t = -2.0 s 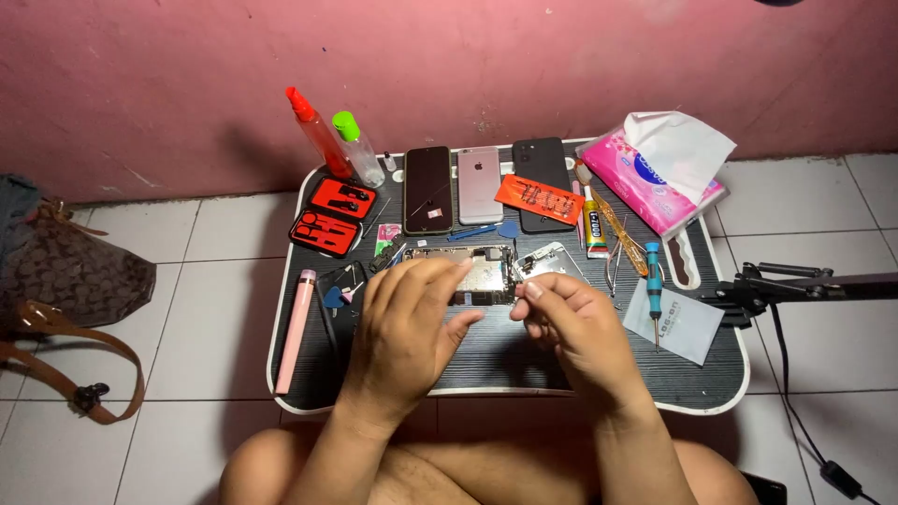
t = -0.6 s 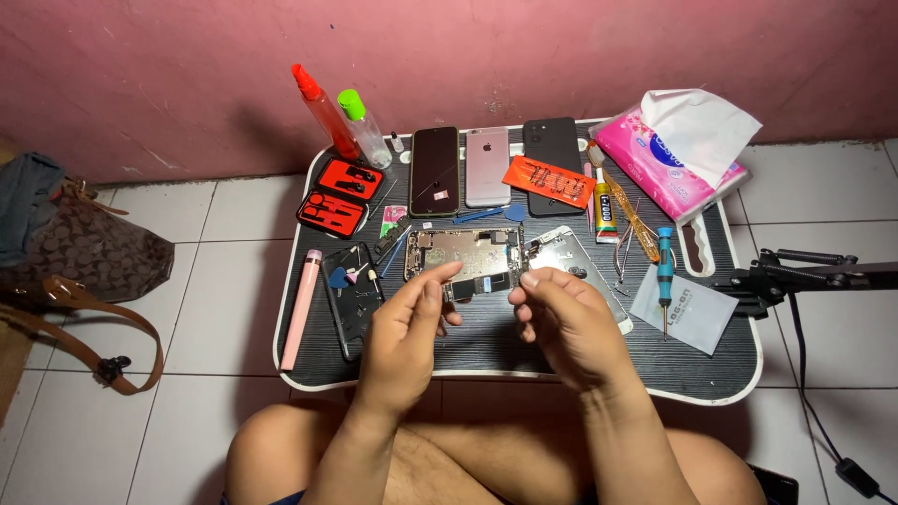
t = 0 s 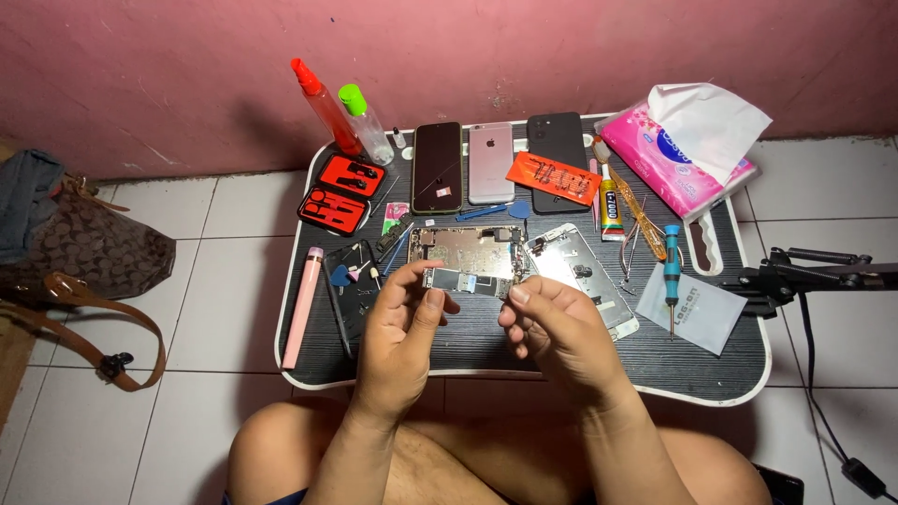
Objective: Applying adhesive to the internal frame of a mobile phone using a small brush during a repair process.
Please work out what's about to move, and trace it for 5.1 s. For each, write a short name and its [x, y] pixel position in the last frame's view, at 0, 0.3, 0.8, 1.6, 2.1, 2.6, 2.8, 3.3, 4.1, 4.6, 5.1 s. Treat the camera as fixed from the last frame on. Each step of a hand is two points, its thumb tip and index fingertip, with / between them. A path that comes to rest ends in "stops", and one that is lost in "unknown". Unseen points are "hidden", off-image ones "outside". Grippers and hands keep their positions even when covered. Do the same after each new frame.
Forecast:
phone logic board: [469, 283] [459, 286] [448, 316] [445, 318] [434, 297] [467, 270] [464, 265] [465, 270] [447, 280] [439, 291] [430, 320]
amber toothbrush: [633, 205] [633, 205] [636, 200] [642, 198] [586, 255] [556, 274] [532, 308] [501, 302] [483, 307] [530, 297] [662, 214]
left hand: [440, 300]/[442, 265] [429, 284]/[456, 245] [398, 299]/[435, 277] [393, 295]/[427, 281] [363, 275]/[407, 287] [409, 243]/[440, 254] [412, 241]/[441, 244] [420, 251]/[444, 220] [392, 259]/[412, 218] [384, 270]/[398, 223] [377, 297]/[402, 261]
right hand: [520, 291]/[512, 303] [503, 297]/[495, 314] [641, 225]/[662, 217] [678, 214]/[686, 223] [629, 307]/[625, 297] [592, 323]/[584, 284] [585, 350]/[562, 321] [553, 343]/[531, 313] [537, 352]/[512, 315] [572, 334]/[554, 302] [675, 255]/[678, 224]

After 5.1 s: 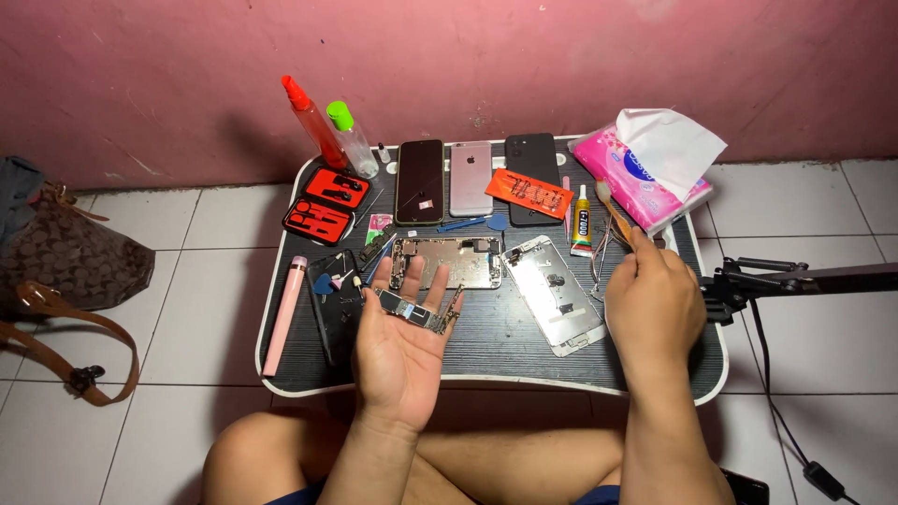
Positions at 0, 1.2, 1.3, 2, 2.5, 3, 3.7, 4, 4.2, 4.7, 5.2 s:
phone logic board: [414, 313] [582, 268] [584, 272] [589, 268] [468, 256] [456, 260] stops
amber toothbrush: [622, 224] [609, 240] stops
open metal phone frame: [446, 262] [455, 259] [458, 259] [462, 301] [468, 322] stops
thin metal pry tool: hidden hidden hidden hidden hidden hidden hidden [642, 228] [628, 322] [552, 429] [560, 414]
left hand: [365, 290]/[389, 260] [458, 295]/[461, 230] [455, 295]/[466, 231] [451, 336]/[463, 258] [447, 359]/[432, 285] [445, 356]/[433, 286] [442, 360]/[427, 277] [444, 353]/[422, 279] [449, 372]/[445, 321] [494, 434]/[492, 427] [516, 454]/[494, 463]
right hand: [634, 262]/[636, 236] [620, 274]/[633, 265] [621, 274]/[632, 265] [630, 267]/[636, 259] [492, 241]/[503, 227] [650, 228]/[657, 232] [625, 265]/[629, 266] [680, 243]/[691, 232] [656, 340]/[681, 334] [614, 450]/[633, 440] [555, 434]/[554, 421]

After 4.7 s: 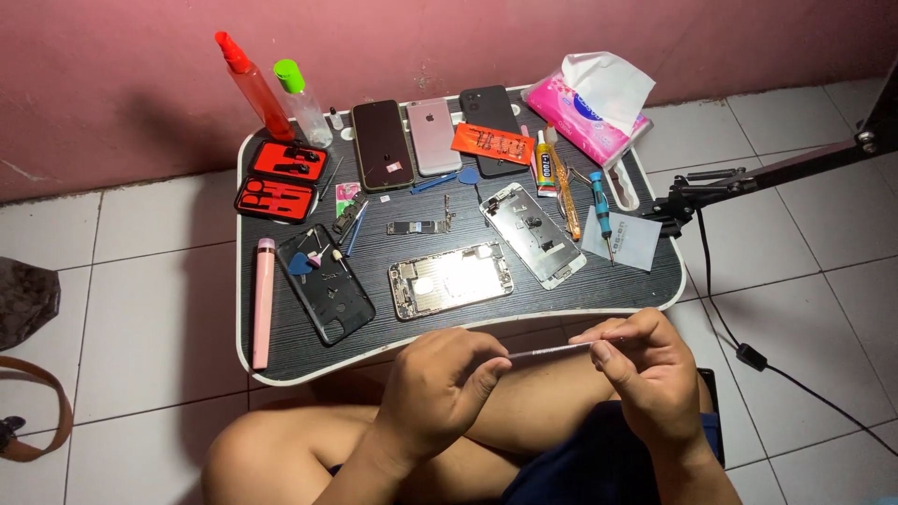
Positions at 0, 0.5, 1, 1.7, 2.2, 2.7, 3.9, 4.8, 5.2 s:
thin metal pry tool: [550, 349] [553, 335] [565, 186] [489, 281] [491, 283] [505, 280] [507, 274] [491, 274] [491, 269]
left hand: [506, 363]/[500, 359] [528, 375]/[506, 393] [451, 323]/[445, 329] [432, 314]/[412, 253] [432, 317]/[411, 258] [411, 293]/[396, 276] [285, 278]/[302, 255] [449, 295]/[428, 249] [446, 295]/[429, 247]
right hand: [600, 355]/[614, 342] [548, 357]/[544, 347] [579, 200]/[579, 199] [498, 291]/[496, 281] [508, 296]/[504, 286] [516, 290]/[514, 283] [520, 288]/[516, 272] [512, 291]/[507, 279] [508, 286]/[502, 276]

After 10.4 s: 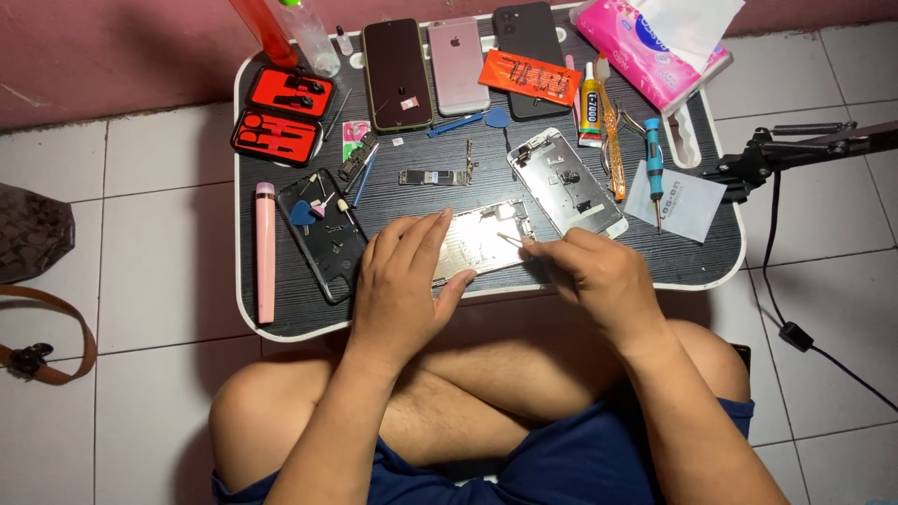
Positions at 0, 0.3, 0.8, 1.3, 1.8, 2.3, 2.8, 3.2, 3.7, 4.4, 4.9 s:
right hand: [542, 257]/[532, 257] [541, 255]/[539, 254] [552, 265]/[550, 262] [544, 266]/[542, 268] [538, 261]/[546, 270] [533, 270]/[537, 275] [531, 273]/[534, 276] [534, 280]/[537, 280] [537, 268]/[538, 267] stops

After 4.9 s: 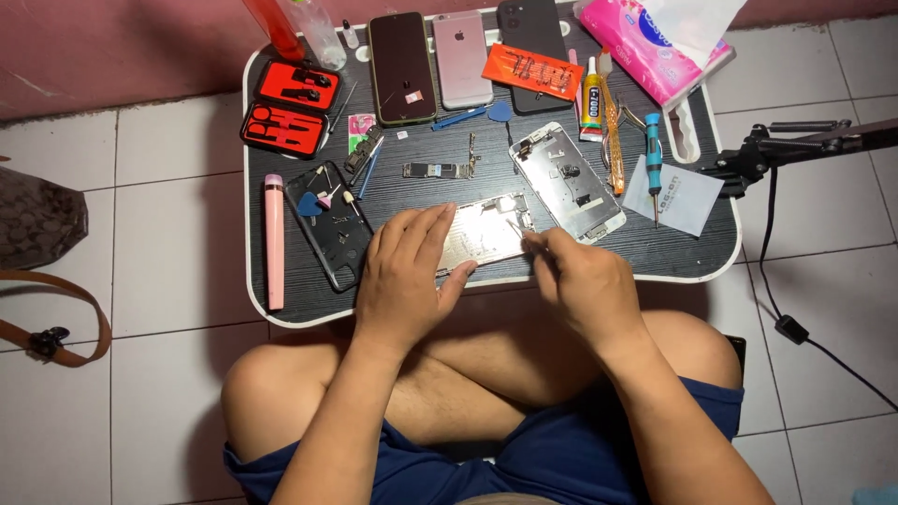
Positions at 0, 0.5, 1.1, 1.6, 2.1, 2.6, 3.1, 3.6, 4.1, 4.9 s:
left hand: [473, 262]/[453, 205] [473, 261]/[453, 204] [474, 262]/[454, 204] [474, 261]/[452, 203] [474, 260]/[454, 202] [474, 261]/[457, 206] [464, 256]/[489, 220] [489, 256]/[488, 234] [487, 256]/[492, 204] [486, 257]/[477, 195]
right hand: [538, 257]/[540, 251] [543, 261]/[540, 256] [541, 257]/[538, 252] [540, 267]/[544, 264] [541, 265]/[544, 264] [543, 266]/[546, 269] [541, 268]/[540, 264] [551, 265]/[537, 245] [539, 265]/[535, 252] [533, 259]/[529, 249]

